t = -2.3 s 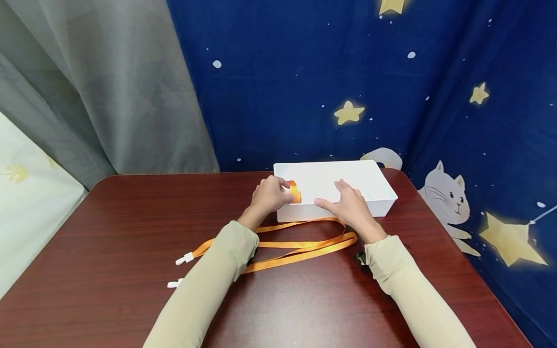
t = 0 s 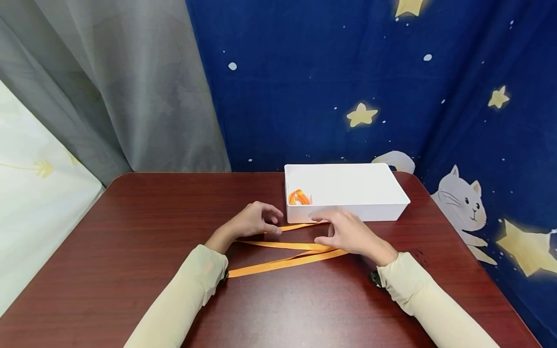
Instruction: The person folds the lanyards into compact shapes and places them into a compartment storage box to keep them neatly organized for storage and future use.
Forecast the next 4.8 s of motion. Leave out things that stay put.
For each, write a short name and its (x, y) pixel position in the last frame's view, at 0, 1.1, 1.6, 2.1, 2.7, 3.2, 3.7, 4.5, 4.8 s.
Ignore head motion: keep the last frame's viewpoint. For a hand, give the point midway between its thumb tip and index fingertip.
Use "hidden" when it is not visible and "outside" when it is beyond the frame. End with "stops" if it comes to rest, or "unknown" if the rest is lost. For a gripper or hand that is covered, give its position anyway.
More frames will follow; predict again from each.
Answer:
orange lanyard with white clip: (284, 237) (287, 237) (289, 238) (290, 239) (292, 233) (292, 231) (291, 226) (287, 218) (287, 213)
left hand: (277, 226) (279, 235) (278, 237) (279, 236) (279, 242) (277, 241) (275, 231) (275, 218) (277, 210)

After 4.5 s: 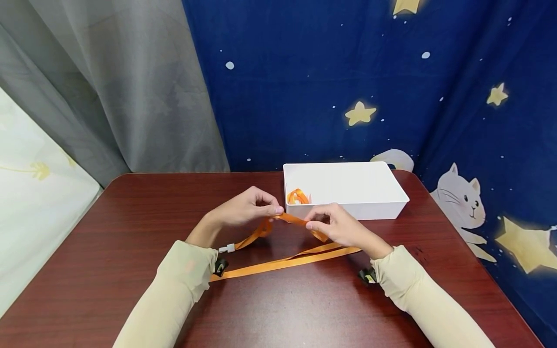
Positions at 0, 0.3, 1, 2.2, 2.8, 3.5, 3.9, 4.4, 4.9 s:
orange lanyard with white clip: (286, 217) (286, 212) (291, 213) (291, 206) (290, 205) (289, 208) (285, 210) stops
left hand: (274, 218) (275, 210) (282, 199) (288, 184) (291, 181) (290, 182) (290, 180) (288, 177) (287, 170)
right hand: (300, 227) (299, 225) (295, 219) (301, 201) (292, 193) (286, 196) (283, 203) (273, 210) (270, 214)

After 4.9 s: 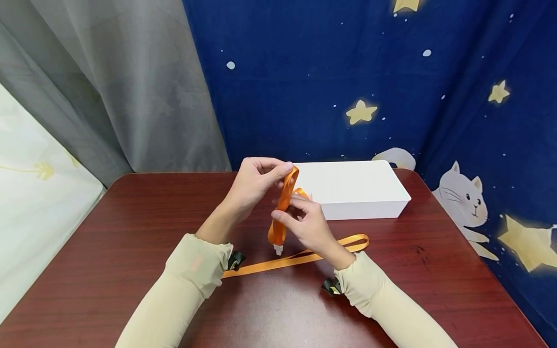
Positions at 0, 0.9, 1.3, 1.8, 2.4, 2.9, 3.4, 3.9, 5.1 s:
orange lanyard with white clip: (283, 206) (289, 198) (290, 200) (292, 202) (299, 203) (303, 199) (304, 194) (303, 193) (301, 189)
left hand: (287, 169) (275, 153) (274, 157) (278, 168) (282, 179) (286, 191) (294, 201) (306, 211) (297, 199)
right hand: (271, 213) (278, 212) (279, 214) (278, 212) (286, 198) (290, 181) (292, 173) (291, 170) (294, 168)

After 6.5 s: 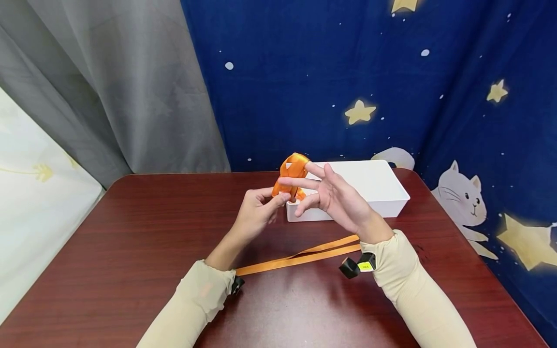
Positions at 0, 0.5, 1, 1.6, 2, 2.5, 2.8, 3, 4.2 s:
orange lanyard with white clip: (292, 176) (292, 178) (289, 186) (288, 188) (288, 189) (287, 189) (285, 189) (284, 191) (292, 195)
right hand: (303, 160) (297, 171) (285, 195) (280, 208) (286, 206) (287, 209) (287, 208) (287, 210) (293, 200)

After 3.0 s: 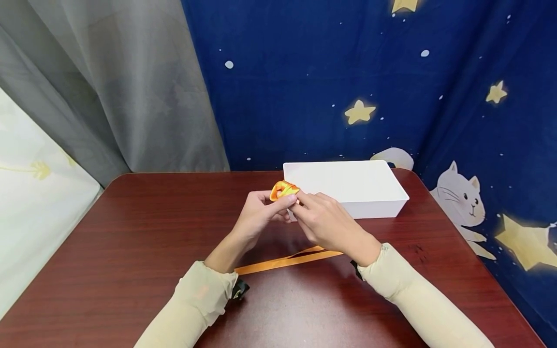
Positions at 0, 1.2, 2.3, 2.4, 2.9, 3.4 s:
orange lanyard with white clip: (284, 190) (292, 195) (291, 190) (291, 190) (295, 181) (306, 178)
left hand: (290, 199) (293, 200) (290, 196) (291, 195) (295, 188) (305, 186)
right hand: (286, 210) (293, 200) (299, 191) (301, 190) (323, 178) (332, 181)

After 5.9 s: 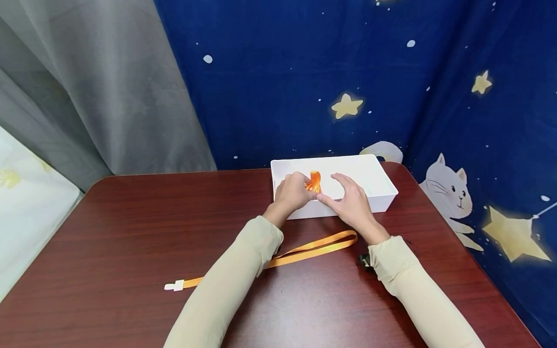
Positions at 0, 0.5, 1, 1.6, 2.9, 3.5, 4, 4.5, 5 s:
orange lanyard with white clip: (278, 261) (278, 261) (278, 261) (278, 261) (278, 261) (278, 261) (278, 261) (278, 261) (266, 265)
left hand: (312, 190) (311, 182) (301, 179) (287, 180) (274, 215) (275, 229) (272, 235) (273, 239) (272, 246)

